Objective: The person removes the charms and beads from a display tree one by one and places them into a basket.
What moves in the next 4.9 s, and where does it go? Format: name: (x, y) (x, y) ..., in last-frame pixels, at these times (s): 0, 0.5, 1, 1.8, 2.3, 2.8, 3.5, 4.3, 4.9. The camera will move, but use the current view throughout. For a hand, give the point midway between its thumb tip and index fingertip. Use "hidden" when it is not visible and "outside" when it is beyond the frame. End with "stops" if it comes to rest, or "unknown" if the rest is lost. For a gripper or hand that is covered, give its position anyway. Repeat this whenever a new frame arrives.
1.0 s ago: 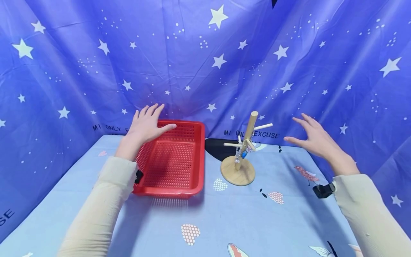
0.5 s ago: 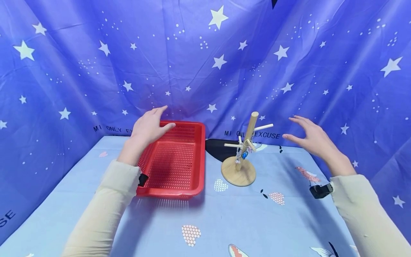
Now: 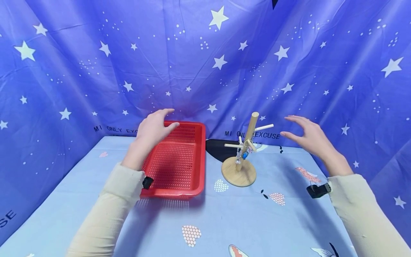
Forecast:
left hand: (178, 116) (186, 119) (193, 125) (211, 137) (218, 143) (226, 148) (237, 155) (244, 161) (245, 162)
right hand: (286, 126) (282, 126) (279, 126) (273, 127) stops

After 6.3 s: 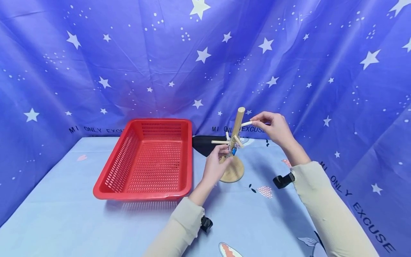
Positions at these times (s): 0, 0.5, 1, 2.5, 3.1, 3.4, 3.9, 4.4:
pale bead bracelet: (229, 149) (229, 148) (226, 147) (214, 146) (208, 143) (206, 140) (201, 132) (197, 122)
left hand: (233, 152) (231, 151) (229, 149) (216, 144) (210, 140) (208, 137) (204, 130) (198, 119)

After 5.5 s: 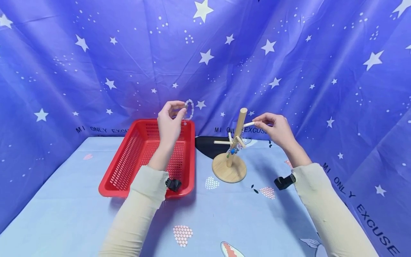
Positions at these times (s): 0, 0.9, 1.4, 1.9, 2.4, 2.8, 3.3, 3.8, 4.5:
pale bead bracelet: (189, 110) (180, 121) (180, 136) (179, 151) (178, 154) stops
left hand: (187, 105) (176, 116) (178, 132) (181, 149) (177, 151) (176, 149) (176, 140) (178, 132) (184, 123)

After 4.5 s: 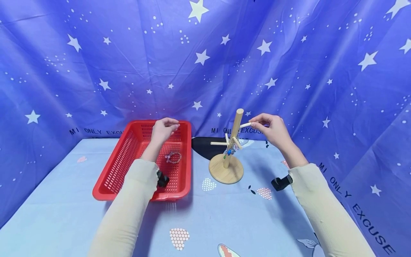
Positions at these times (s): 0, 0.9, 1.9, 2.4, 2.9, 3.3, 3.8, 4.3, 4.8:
left hand: (180, 124) (191, 119) (208, 123) (217, 127) (225, 132) (230, 136) (234, 139) stops

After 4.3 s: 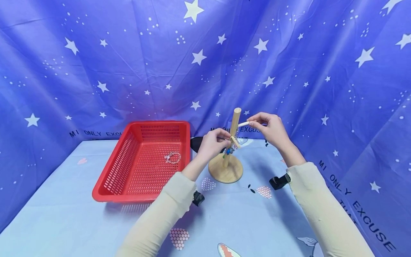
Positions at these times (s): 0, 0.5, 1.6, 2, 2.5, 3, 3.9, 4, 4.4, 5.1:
blue charm keyring: (230, 148) (230, 148) (233, 149) (234, 151) (236, 152) (237, 155) (231, 152) (229, 150) (223, 142) (197, 133)
left hand: (233, 140) (234, 139) (236, 141) (237, 142) (238, 143) (240, 144) (235, 141) (233, 140) (223, 132) (197, 122)

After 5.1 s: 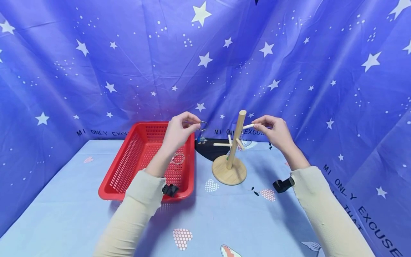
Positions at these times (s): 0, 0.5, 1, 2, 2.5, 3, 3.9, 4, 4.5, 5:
blue charm keyring: (202, 134) (190, 132) (181, 133) (169, 147) (167, 154) stops
left hand: (203, 123) (189, 121) (179, 123) (168, 139) (166, 149) (161, 152) (162, 142) (163, 140) (167, 134) (170, 130)

